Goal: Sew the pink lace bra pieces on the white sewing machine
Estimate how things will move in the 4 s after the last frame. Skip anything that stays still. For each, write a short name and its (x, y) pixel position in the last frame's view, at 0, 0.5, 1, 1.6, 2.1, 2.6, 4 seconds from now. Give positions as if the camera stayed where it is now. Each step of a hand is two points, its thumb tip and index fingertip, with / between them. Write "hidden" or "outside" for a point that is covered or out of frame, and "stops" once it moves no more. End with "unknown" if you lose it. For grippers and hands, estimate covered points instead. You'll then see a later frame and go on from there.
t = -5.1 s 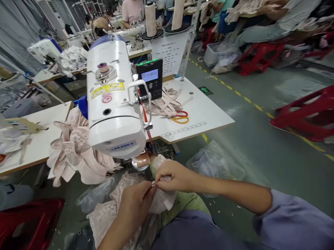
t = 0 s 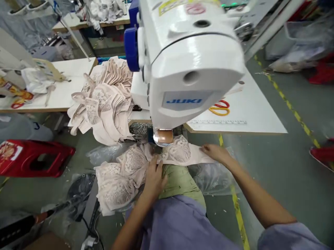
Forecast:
pink lace bra: (116, 186) (124, 194) (146, 197) (180, 163) (169, 150) (168, 148) (181, 172)
left hand: (163, 172)/(161, 160) (126, 206)/(124, 216) (128, 180)/(133, 180) (177, 150)/(165, 159) (152, 132)/(144, 144) unknown
right hand: (200, 146)/(203, 151) (140, 210)/(130, 189) (154, 237)/(161, 222) (179, 147)/(181, 152) (171, 129)/(181, 134) (173, 133)/(172, 134) (194, 174)/(188, 166)

